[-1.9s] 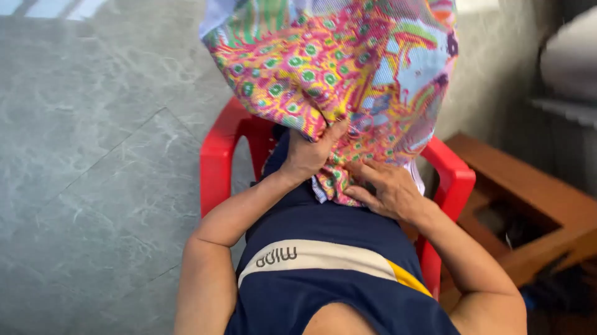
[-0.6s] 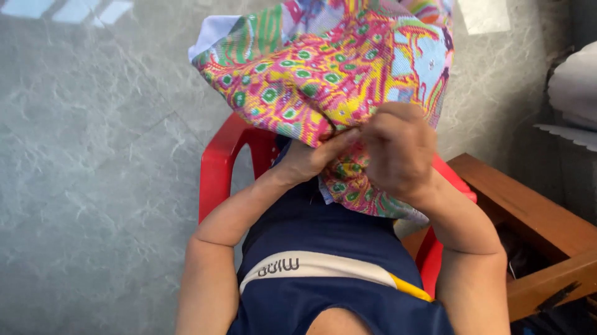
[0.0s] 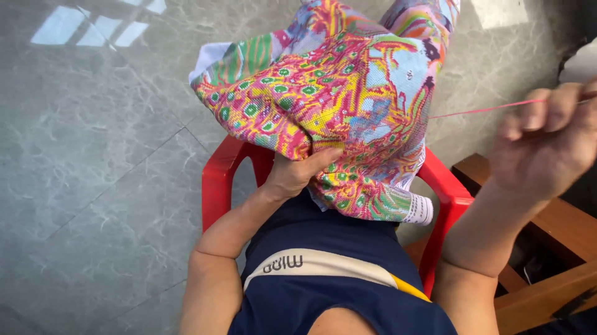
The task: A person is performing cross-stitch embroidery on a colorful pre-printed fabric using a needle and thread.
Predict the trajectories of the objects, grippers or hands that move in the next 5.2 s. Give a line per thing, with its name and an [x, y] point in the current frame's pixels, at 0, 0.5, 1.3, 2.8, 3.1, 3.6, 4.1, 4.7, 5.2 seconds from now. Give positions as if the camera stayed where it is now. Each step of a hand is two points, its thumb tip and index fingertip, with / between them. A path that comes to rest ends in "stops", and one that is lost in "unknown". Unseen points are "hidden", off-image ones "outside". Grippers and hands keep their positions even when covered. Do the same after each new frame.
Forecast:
colorful cross-stitch fabric: [334, 110] [317, 118] [326, 93] [391, 38] [383, 43] [381, 44] [381, 44] [379, 46] [380, 49]
needle with pink thread: [532, 101] [554, 91] hidden [416, 75] [406, 59] [403, 68] [398, 78] [397, 80] [394, 82]
left hand: [339, 155]/[331, 126] [319, 155]/[304, 124] [300, 103]/[299, 80] [388, 74]/[383, 47] [386, 84]/[380, 56] [388, 84]/[385, 54] [385, 82]/[386, 57] [386, 83]/[386, 59] [386, 89]/[388, 65]
right hand: outside/[572, 113] outside [420, 50]/[416, 57] [431, 73]/[419, 70] [422, 63]/[411, 56] [417, 76]/[405, 66] [415, 84]/[402, 74] [416, 81]/[401, 77] [404, 81]/[397, 80]

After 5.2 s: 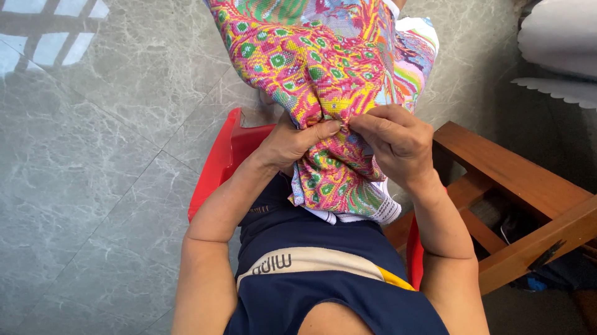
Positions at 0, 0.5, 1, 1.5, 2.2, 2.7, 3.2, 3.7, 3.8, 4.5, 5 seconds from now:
colorful cross-stitch fabric: [330, 87] [328, 95] [334, 100] [326, 94] stops
needle with pink thread: [347, 123] [341, 133] [427, 334] [347, 128] [344, 126] [345, 124] [346, 128] [340, 130] [343, 129] outside [345, 138]
left hand: [342, 126]/[341, 100] [347, 139]/[337, 108] [341, 131]/[338, 97] [335, 137]/[332, 106] [336, 138]/[333, 108] [338, 130]/[332, 98] [339, 132]/[337, 101] [338, 134]/[338, 107] [339, 137]/[336, 110] [343, 133]/[336, 101] [335, 127]/[329, 98]
right hand: [356, 120]/[349, 122] [343, 145]/[337, 144] outside [363, 131]/[354, 133] [360, 127]/[350, 128] [355, 120]/[349, 123] [354, 126]/[352, 126] [348, 129]/[349, 125] [354, 127]/[351, 125] outside [357, 139]/[350, 139]

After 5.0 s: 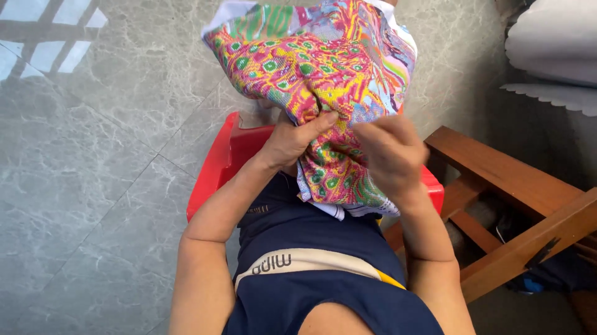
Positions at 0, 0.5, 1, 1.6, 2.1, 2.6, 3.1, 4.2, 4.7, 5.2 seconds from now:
needle with pink thread: [350, 127] [345, 115] [345, 116] [347, 117] [345, 118] [337, 121] [336, 120] [360, 150] [345, 128] [346, 129]
left hand: [339, 118]/[332, 90] [335, 118]/[333, 94] [337, 119]/[337, 96] [336, 119]/[335, 93] [335, 123]/[337, 99] [340, 139]/[333, 113] [345, 141]/[339, 106] [343, 137]/[342, 108] [339, 141]/[340, 115] [339, 141]/[340, 115]
right hand: [362, 128]/[354, 128] [361, 118]/[352, 115] [361, 117]/[351, 115] [363, 120]/[350, 120] [353, 116]/[347, 119] [351, 122]/[342, 121] [343, 124]/[339, 122] [374, 154]/[365, 164] [359, 127]/[352, 126] [366, 126]/[353, 128]

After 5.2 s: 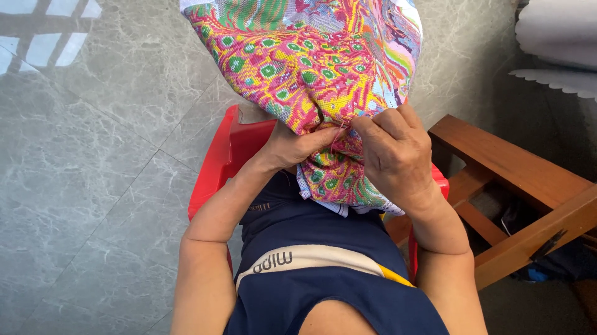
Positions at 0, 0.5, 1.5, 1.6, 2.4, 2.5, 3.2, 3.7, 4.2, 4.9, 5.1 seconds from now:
needle with pink thread: [347, 126] [347, 122] [347, 115] [346, 115] [353, 116] [339, 122] [481, 23] [413, 77] [346, 109] stops
left hand: [341, 136]/[341, 110] [345, 133]/[338, 99] [337, 118]/[335, 92] [339, 119]/[339, 92] [349, 130]/[339, 99] [348, 132]/[337, 103] [343, 135]/[344, 112] [331, 113]/[324, 92] [335, 119]/[322, 88] [335, 119]/[327, 91] [337, 119]/[328, 91]
right hand: [368, 122]/[355, 125] [364, 117]/[355, 119] [354, 113]/[351, 116] [353, 114]/[351, 115] [362, 115]/[354, 110] [352, 117]/[346, 115] outside [458, 43]/[450, 52] [361, 100]/[350, 103] [366, 102]/[347, 107] [365, 102]/[350, 110]

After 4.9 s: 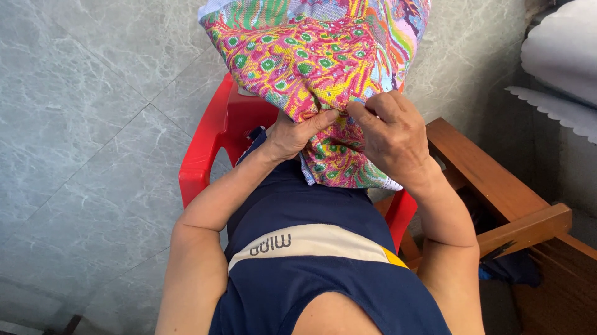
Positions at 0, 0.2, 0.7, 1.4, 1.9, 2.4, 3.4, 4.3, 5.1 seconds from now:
colorful cross-stitch fabric: [325, 79] [324, 80] [325, 82] [327, 87] [327, 90] [324, 90] stops
needle with pink thread: [343, 112] [342, 113] [342, 116] [322, 186] [361, 252] [346, 124] [349, 126] [348, 134] [337, 241]
left hand: [332, 114]/[330, 85] [334, 115]/[331, 86] [336, 119]/[336, 91] [345, 132]/[343, 101] [342, 133]/[347, 103] [342, 136]/[344, 108] [335, 133]/[332, 103] [343, 135]/[347, 112] [342, 133]/[336, 105]
right hand: [364, 106]/[346, 108] [363, 107]/[348, 111] [357, 109]/[347, 114] [345, 186]/[318, 185] [413, 272]/[385, 258] [361, 124]/[355, 124] [359, 121]/[354, 125] [352, 131]/[352, 128] [355, 275]/[350, 264]

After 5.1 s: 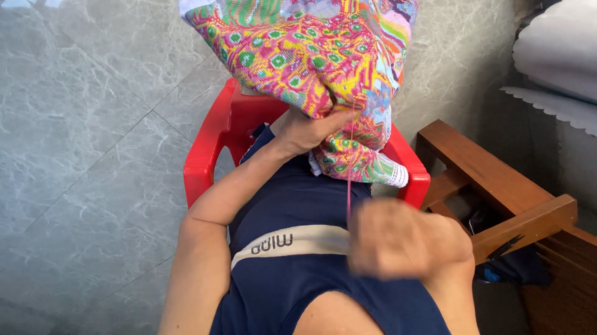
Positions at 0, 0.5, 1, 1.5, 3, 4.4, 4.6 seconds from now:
colorful cross-stitch fabric: [326, 76] [323, 77] [319, 77] [319, 78] [322, 80] [315, 82] [314, 82]
needle with pink thread: [349, 219] [522, 43] [348, 105] [347, 107] [341, 114] stops
left hand: [348, 117]/[341, 91] [344, 114]/[336, 84] [343, 114]/[338, 89] [341, 116]/[338, 91] [351, 127]/[342, 98] [334, 133]/[329, 105] [335, 132]/[331, 104]
right hand: [369, 250]/[363, 242] [556, 100]/[546, 60] [360, 106]/[351, 103] [362, 106]/[351, 103] [352, 113]/[345, 111] [358, 116]/[353, 115] [359, 116]/[351, 115]

